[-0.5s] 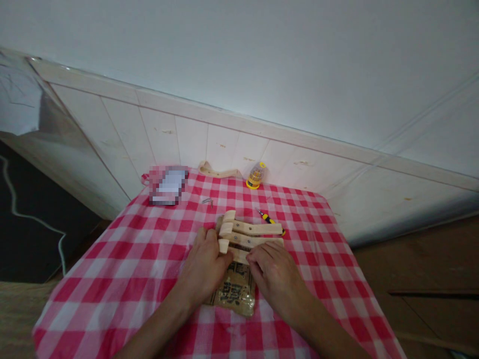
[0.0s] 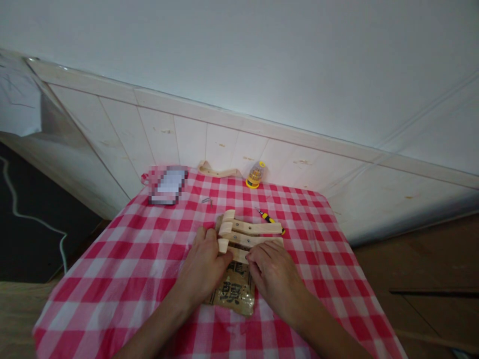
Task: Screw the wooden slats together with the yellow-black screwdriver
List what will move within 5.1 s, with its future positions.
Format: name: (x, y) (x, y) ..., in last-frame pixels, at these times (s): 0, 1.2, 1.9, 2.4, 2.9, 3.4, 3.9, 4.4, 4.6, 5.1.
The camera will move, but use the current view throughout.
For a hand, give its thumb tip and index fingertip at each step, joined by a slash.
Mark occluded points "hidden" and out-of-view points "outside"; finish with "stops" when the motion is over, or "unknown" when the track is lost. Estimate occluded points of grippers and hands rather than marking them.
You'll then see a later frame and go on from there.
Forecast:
wooden slat assembly: (243, 240) (251, 243) (252, 248) (250, 246) (251, 247) (254, 247) (251, 250) (251, 247) (252, 245) (251, 242)
yellow-black screwdriver: (269, 220) (271, 221) (270, 215) (269, 215) (270, 216) (275, 215) (278, 214) (281, 214) (283, 216) (293, 216)
left hand: (226, 250)/(221, 244) (225, 248)/(222, 244) (226, 246)/(224, 237) (227, 244)/(225, 236) (228, 246)/(225, 237) (230, 246)/(223, 233) (203, 265)/(188, 241) (253, 271)/(258, 254) (252, 266)/(250, 234) (249, 259)/(249, 239)
right hand: (251, 256)/(250, 265) (278, 229)/(279, 220) (277, 229)/(276, 226) (276, 230)/(277, 225) (277, 230)/(277, 226) (279, 222)/(277, 222) (282, 220)/(278, 219) (284, 218)/(281, 218) (286, 219)/(282, 219) (295, 220)/(291, 214)

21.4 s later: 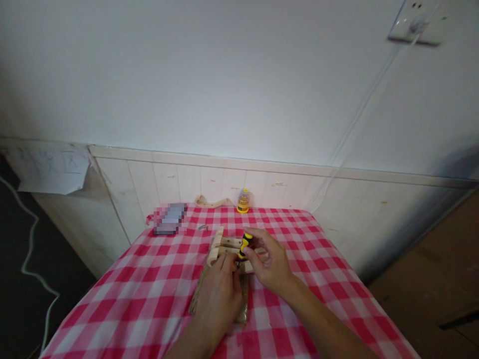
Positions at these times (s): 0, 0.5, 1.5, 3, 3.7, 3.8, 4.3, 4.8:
yellow-black screwdriver: (245, 245) (247, 244) (248, 242) (263, 233) (262, 233) (263, 233) (262, 233) (265, 238)
left hand: (233, 269)/(240, 264) (233, 268)/(240, 266) (232, 270)/(237, 255) (197, 222)/(200, 223) (201, 224)/(200, 226) (201, 223)/(201, 224) (209, 215)/(213, 216) (214, 215)/(218, 217)
right hand: (246, 247)/(242, 231) (245, 247)/(245, 231) (247, 246)/(250, 230) (263, 237)/(261, 237) (262, 237)/(260, 237) (263, 237)/(260, 237) (266, 228)/(265, 231) (261, 209)/(263, 212)

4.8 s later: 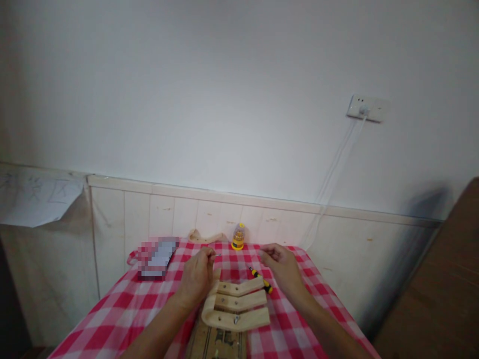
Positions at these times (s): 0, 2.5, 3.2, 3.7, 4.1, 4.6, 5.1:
wooden slat assembly: (236, 302) outside (237, 343) (236, 341) (236, 343) (238, 349) (236, 347)
brown printed packet: (220, 340) (197, 353) (200, 345) stops
metal screw: (213, 255) hidden (237, 292) (244, 277) (230, 282) (259, 296) outside
left hand: (209, 255)/(213, 257) (216, 333)/(229, 318) (229, 308)/(228, 303) (226, 307)/(225, 308) stops

